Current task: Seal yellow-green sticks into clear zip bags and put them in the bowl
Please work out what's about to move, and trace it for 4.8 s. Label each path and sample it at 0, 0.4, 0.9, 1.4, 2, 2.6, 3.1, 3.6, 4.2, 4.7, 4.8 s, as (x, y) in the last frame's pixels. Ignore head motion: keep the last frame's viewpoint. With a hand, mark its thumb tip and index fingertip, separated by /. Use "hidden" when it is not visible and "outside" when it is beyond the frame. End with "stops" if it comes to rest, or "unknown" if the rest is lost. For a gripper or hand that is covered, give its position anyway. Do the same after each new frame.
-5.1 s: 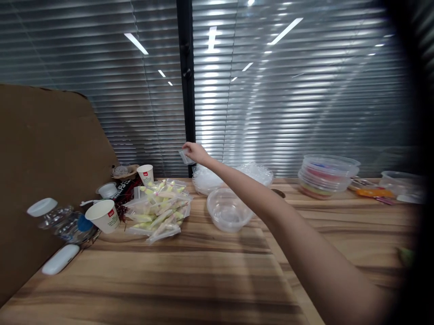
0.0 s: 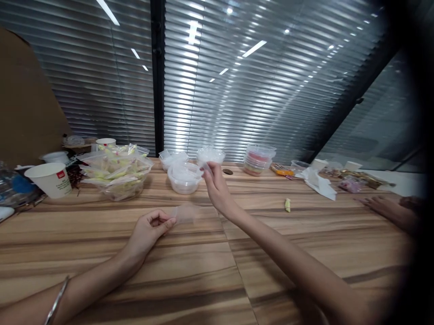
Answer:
small clear zip bag: (184, 215) (182, 214) (183, 212) (184, 232) (181, 238) (159, 226) stops
yellow-green stick: (288, 206) (288, 206) (263, 201) (193, 225) (197, 247) (191, 236) (194, 232) stops
left hand: (176, 220)/(169, 224) (174, 218)/(168, 225) (173, 214)/(173, 208) (177, 221)/(181, 220) (169, 222)/(187, 212) (154, 198)/(177, 204) (161, 201)/(179, 206) (165, 207)/(179, 207) (163, 205)/(178, 206) stops
right hand: (205, 173)/(202, 167) (222, 170)/(218, 164) (266, 209)/(262, 206) (198, 229)/(199, 238) (194, 245)/(196, 258) (198, 237)/(191, 225) (202, 232)/(198, 225) (204, 232)/(198, 226) (202, 234)/(199, 227) stops

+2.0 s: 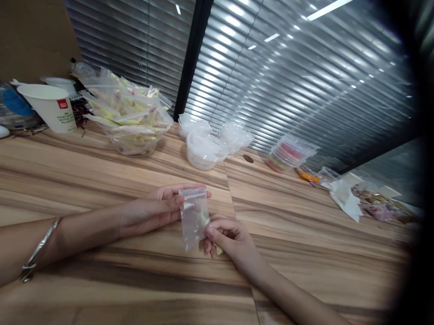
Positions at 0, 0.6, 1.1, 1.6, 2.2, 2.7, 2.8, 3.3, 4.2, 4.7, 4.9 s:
small clear zip bag: (194, 217) (168, 195) (173, 193) (173, 198) (171, 195) (171, 195) (171, 195) (171, 195) (180, 217) (184, 228) (184, 228)
yellow-green stick: (211, 233) (208, 220) (211, 215) (212, 214) (210, 213) (209, 213) (209, 213) (207, 213) (215, 207) stops
left hand: (187, 196)/(205, 190) (168, 161)/(192, 176) (176, 168)/(195, 179) (179, 175)/(193, 180) (177, 172)/(193, 179) (175, 171)/(193, 179) (175, 172)/(193, 179) (176, 172)/(194, 179) (189, 190)/(207, 200) (192, 199)/(207, 206) (192, 198)/(208, 207)
right hand: (206, 229)/(204, 242) (213, 221)/(206, 204) (218, 216)/(214, 207) (219, 216)/(213, 208) (218, 218)/(215, 209) (216, 219)/(214, 210) (216, 220)/(215, 212) (213, 222)/(212, 215) (226, 209)/(225, 203) (227, 209)/(229, 202) (227, 210)/(229, 196)

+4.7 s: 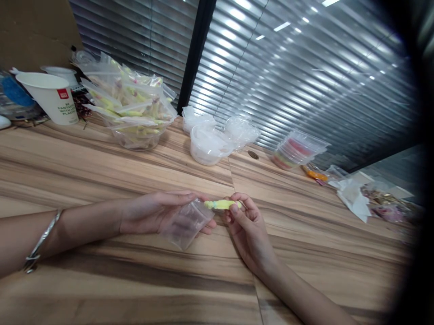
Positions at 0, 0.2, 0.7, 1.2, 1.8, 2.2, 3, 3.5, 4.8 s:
yellow-green stick: (222, 205) (220, 205) (218, 204) (212, 207) (202, 213) (198, 223) (194, 231) (192, 228) (186, 227)
right hand: (232, 206)/(235, 199) (232, 207)/(235, 192) (235, 205)/(237, 198) (231, 205)/(234, 201) (226, 209)/(223, 196) (226, 213)/(220, 208) (217, 220)/(211, 211) (219, 219)/(214, 219) (213, 229)/(215, 232)

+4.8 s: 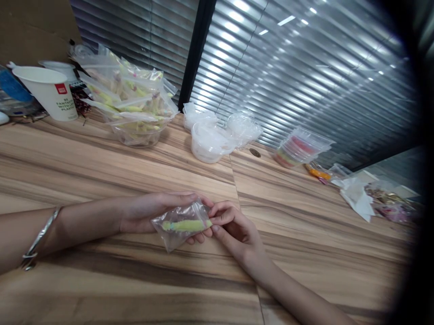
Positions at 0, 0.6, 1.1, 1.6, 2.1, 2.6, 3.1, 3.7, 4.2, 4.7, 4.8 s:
small clear zip bag: (182, 226) (180, 213) (181, 216) (182, 221) (182, 224) (181, 226) (181, 229) (181, 234) (180, 239) (184, 230) (186, 231)
yellow-green stick: (187, 226) (180, 211) (183, 216) (184, 220) (183, 224) (182, 228) (181, 233) (180, 237) (179, 243) (186, 233) (191, 234)
left hand: (198, 194)/(214, 208) (194, 184)/(210, 199) (195, 186)/(207, 211) (197, 191)/(206, 220) (198, 195)/(207, 219) (198, 198)/(207, 216) (200, 203)/(207, 211) (199, 206)/(206, 211) (200, 210)/(209, 215) (198, 202)/(209, 207) (197, 201)/(210, 206)
right hand: (215, 227)/(216, 230) (213, 238)/(206, 250) (215, 231)/(210, 203) (213, 232)/(205, 205) (212, 233)/(204, 204) (211, 236)/(201, 208) (211, 238)/(200, 213) (207, 240)/(196, 215) (207, 239)/(195, 214) (209, 232)/(197, 215) (211, 227)/(201, 221)

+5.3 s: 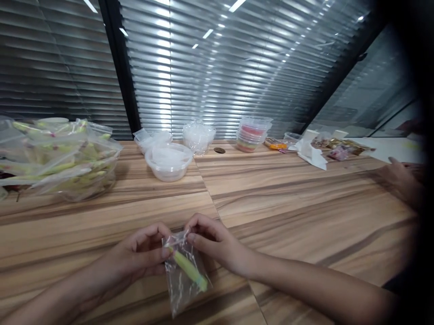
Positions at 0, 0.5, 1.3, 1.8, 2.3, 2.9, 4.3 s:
small clear zip bag: (183, 271) (189, 277) (193, 278) (194, 269) (187, 267) (188, 272) (182, 254)
yellow-green stick: (187, 267) (192, 270) (195, 275) (195, 267) (189, 266) (190, 269) (185, 254)
left hand: (173, 249)/(173, 247) (172, 268)/(166, 265) (175, 268)/(176, 280) (177, 263)/(179, 267) (175, 269)/(175, 255) (175, 263)/(176, 261) (165, 233)/(168, 237)
right hand: (187, 236)/(187, 238) (187, 242)/(184, 242) (188, 245)/(187, 244) (188, 238)/(189, 237) (189, 236)/(188, 234) (189, 238)/(189, 236) (192, 254)/(182, 215)

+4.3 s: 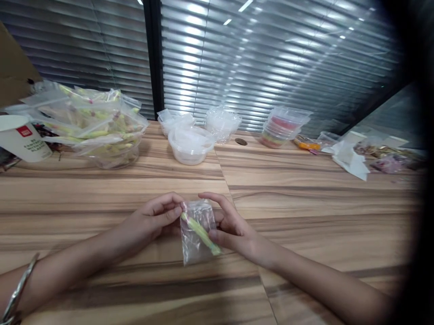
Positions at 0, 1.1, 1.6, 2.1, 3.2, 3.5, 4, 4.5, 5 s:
small clear zip bag: (199, 232) (194, 222) (195, 222) (197, 224) (200, 220) (200, 214) (201, 206) (201, 207) (196, 210)
yellow-green stick: (201, 233) (198, 224) (199, 225) (199, 226) (205, 222) (205, 216) (205, 207) (203, 207) (197, 209)
left hand: (184, 210)/(186, 214) (182, 206)/(184, 202) (183, 207)/(183, 204) (182, 211)/(180, 213) (184, 218)/(184, 221) (184, 211)/(185, 213) (184, 215)/(191, 203) (183, 215)/(192, 201) (181, 208)/(190, 199)
right hand: (209, 234)/(201, 197) (204, 256)/(196, 210) (206, 249)/(197, 221) (207, 245)/(198, 223) (216, 229)/(200, 215) (215, 225)/(213, 206) (218, 211)/(217, 202) (214, 212)/(220, 205) (209, 219)/(202, 224)

